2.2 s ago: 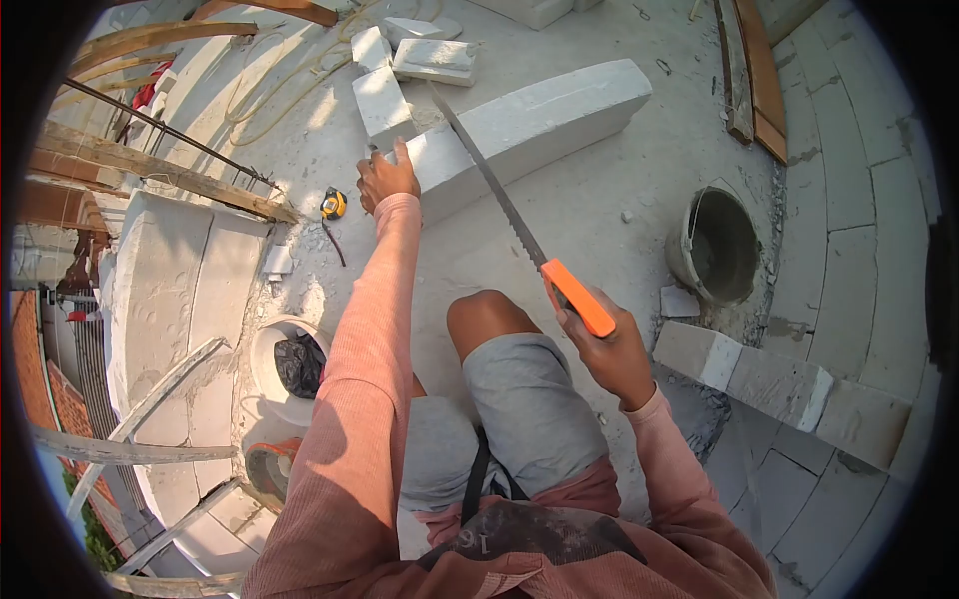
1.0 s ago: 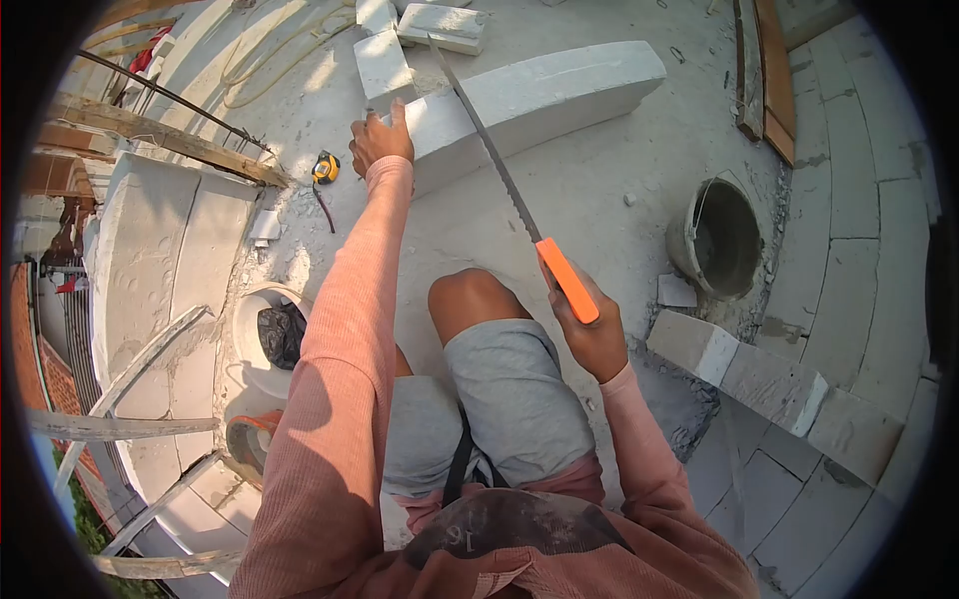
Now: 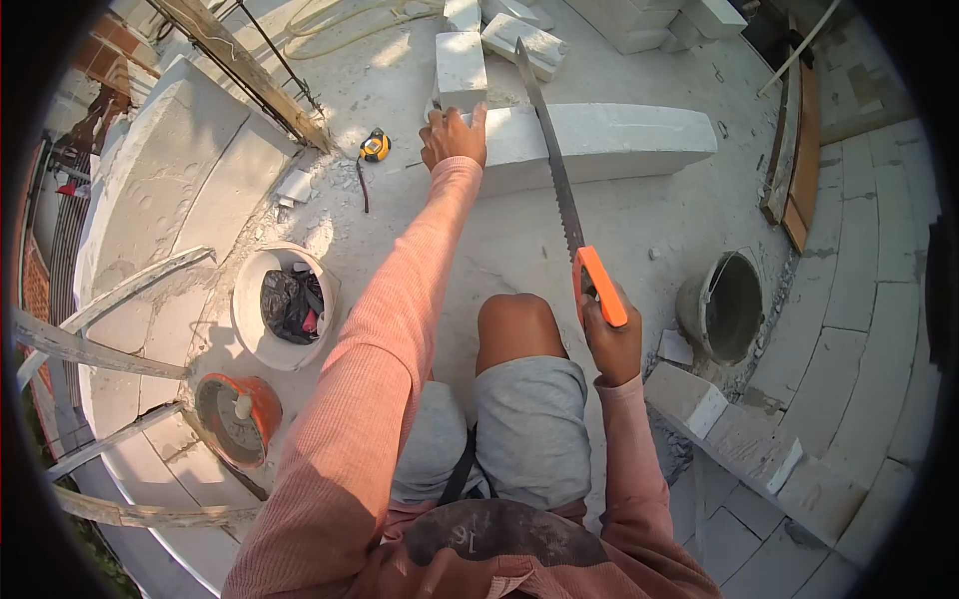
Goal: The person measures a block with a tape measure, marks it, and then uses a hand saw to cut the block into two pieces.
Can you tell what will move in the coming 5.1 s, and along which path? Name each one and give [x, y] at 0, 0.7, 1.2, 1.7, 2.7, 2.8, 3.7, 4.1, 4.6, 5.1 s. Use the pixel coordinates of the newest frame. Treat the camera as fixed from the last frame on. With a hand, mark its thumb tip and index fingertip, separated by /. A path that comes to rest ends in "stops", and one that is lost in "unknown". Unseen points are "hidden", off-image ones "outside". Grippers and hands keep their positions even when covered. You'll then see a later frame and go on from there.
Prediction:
hand saw with orange handle: [566, 205] [554, 170] [630, 186] [616, 209] [541, 222] [541, 224] [549, 238] [546, 245] [543, 239] [522, 207]
long white concrete block: [577, 145] [563, 141] [561, 143] [560, 179] [525, 143] stops
left hand: [482, 109]/[459, 117] [443, 138]/[414, 124] [473, 185]/[431, 140] [488, 209]/[467, 205] [452, 159]/[413, 145] [462, 173]/[424, 154] [459, 170]/[432, 147] stops
right hand: [596, 312]/[597, 298] [570, 279]/[571, 274] [612, 306]/[619, 282] [627, 319]/[637, 294] [590, 316]/[596, 284] [589, 317]/[595, 286] [588, 321]/[592, 289] [591, 328]/[593, 304] [584, 325]/[587, 293] [575, 305]/[575, 275]

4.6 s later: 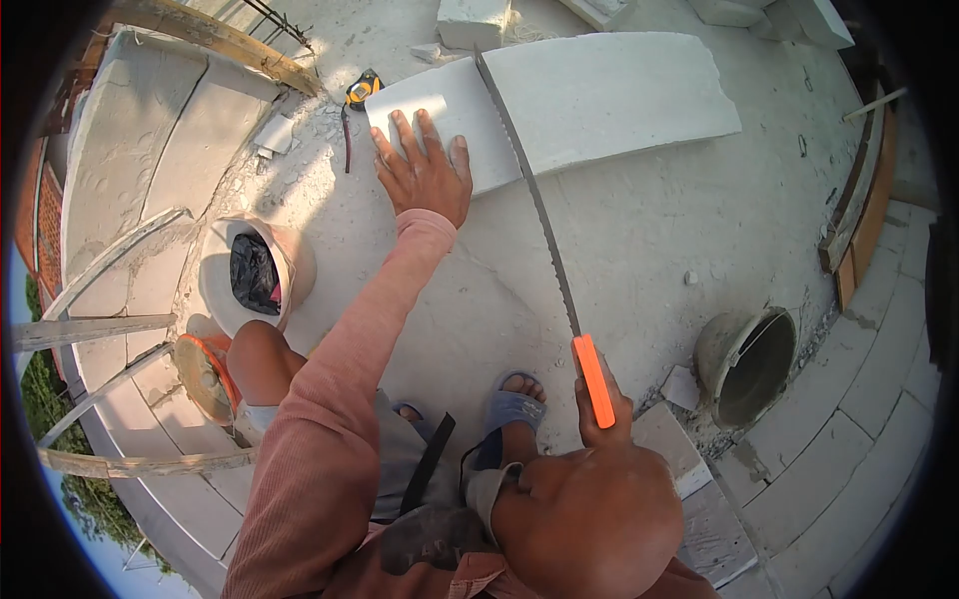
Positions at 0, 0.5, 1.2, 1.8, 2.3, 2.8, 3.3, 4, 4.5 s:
hand saw with orange handle: [553, 250] [534, 200] [552, 249] [529, 189] [522, 167] [529, 176] [534, 204] [534, 208] [534, 200]
right hand: [576, 375]/[591, 338] [572, 346]/[583, 309] [575, 366]/[586, 331] [563, 336]/[573, 299] [558, 304]/[566, 265] [562, 315]/[568, 278] [566, 334]/[575, 297] [566, 351]/[571, 329] [565, 345]/[572, 317]

